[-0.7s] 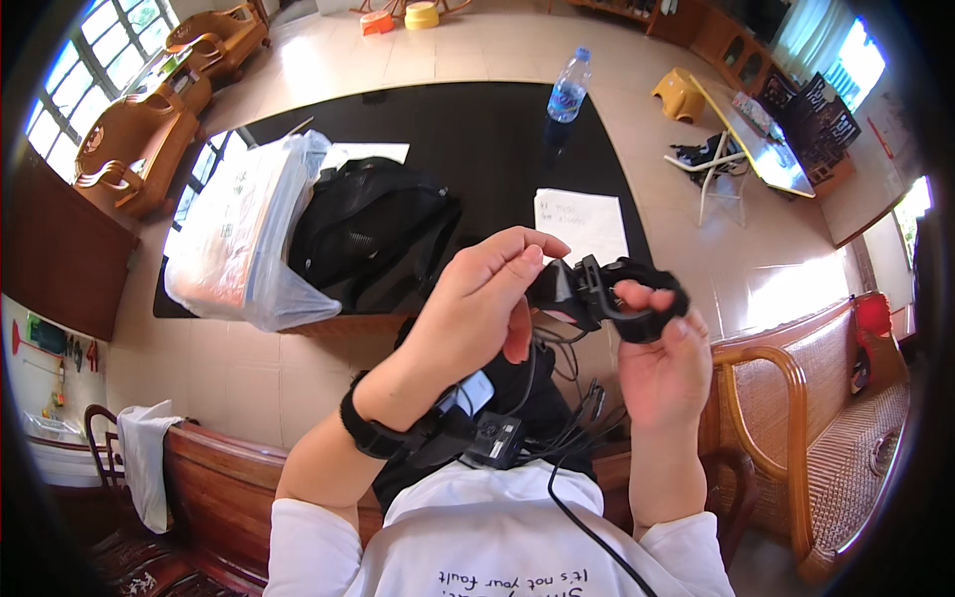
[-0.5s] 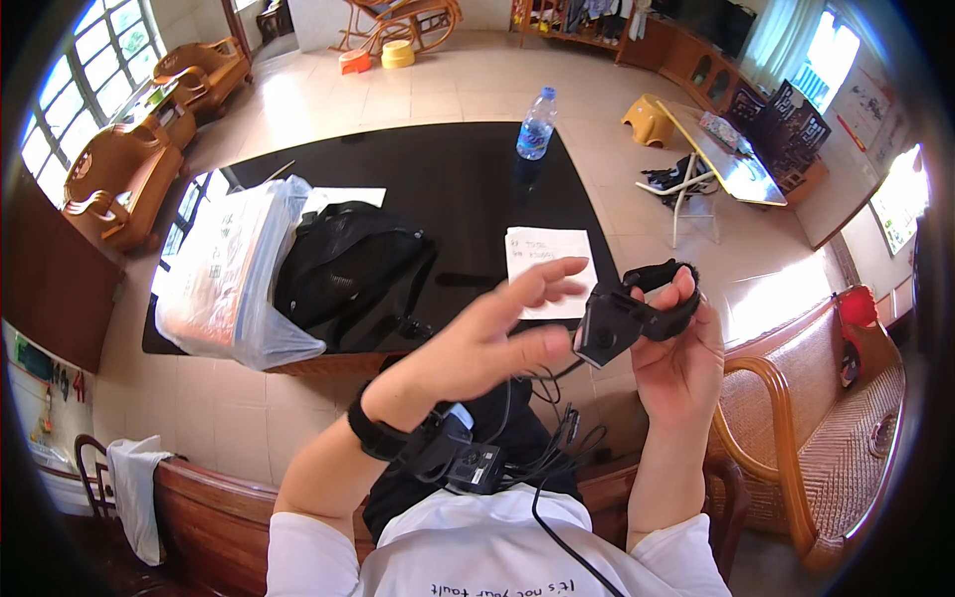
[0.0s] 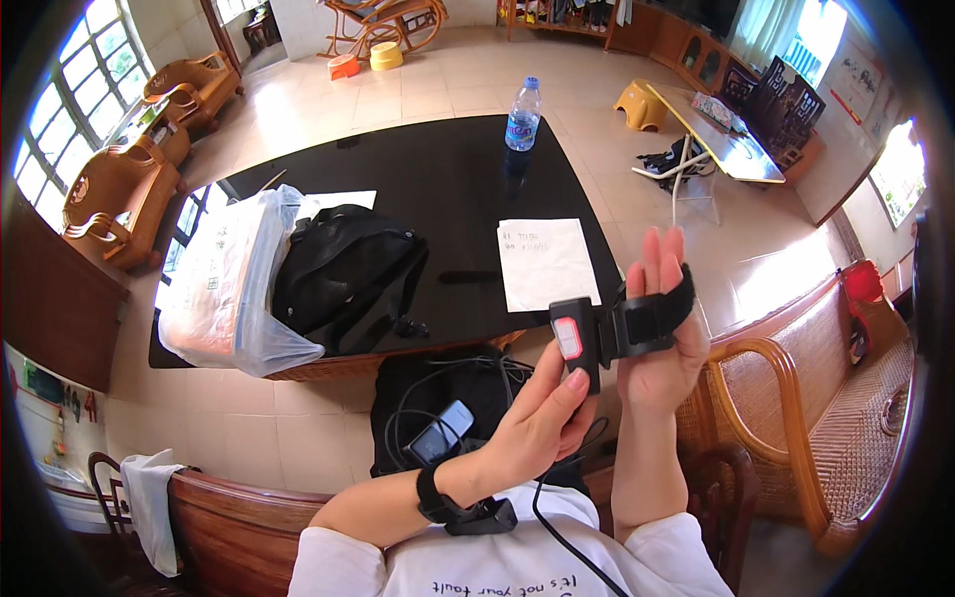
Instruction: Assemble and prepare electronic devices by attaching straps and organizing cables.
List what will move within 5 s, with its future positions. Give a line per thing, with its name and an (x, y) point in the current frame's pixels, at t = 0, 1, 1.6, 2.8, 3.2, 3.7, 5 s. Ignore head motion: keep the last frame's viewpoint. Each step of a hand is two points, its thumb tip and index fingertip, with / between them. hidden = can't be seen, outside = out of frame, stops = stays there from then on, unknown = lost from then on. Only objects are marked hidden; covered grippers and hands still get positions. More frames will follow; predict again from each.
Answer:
black camera device with wrist strap: (603, 331) (551, 386) (546, 403) (565, 409) (576, 389) (574, 376) (571, 405)
left hand: (577, 371)/(592, 328) (537, 423)/(535, 396) (553, 372)/(560, 376) (555, 443)/(544, 419) (558, 397)/(541, 400) (564, 392)/(545, 397) (532, 424)/(532, 427)
right hand: (660, 318)/(670, 253) (536, 296)/(576, 229) (468, 360)/(465, 335) (486, 283)/(493, 283) (498, 316)/(503, 311) (488, 357)/(487, 350) (474, 357)/(474, 350)

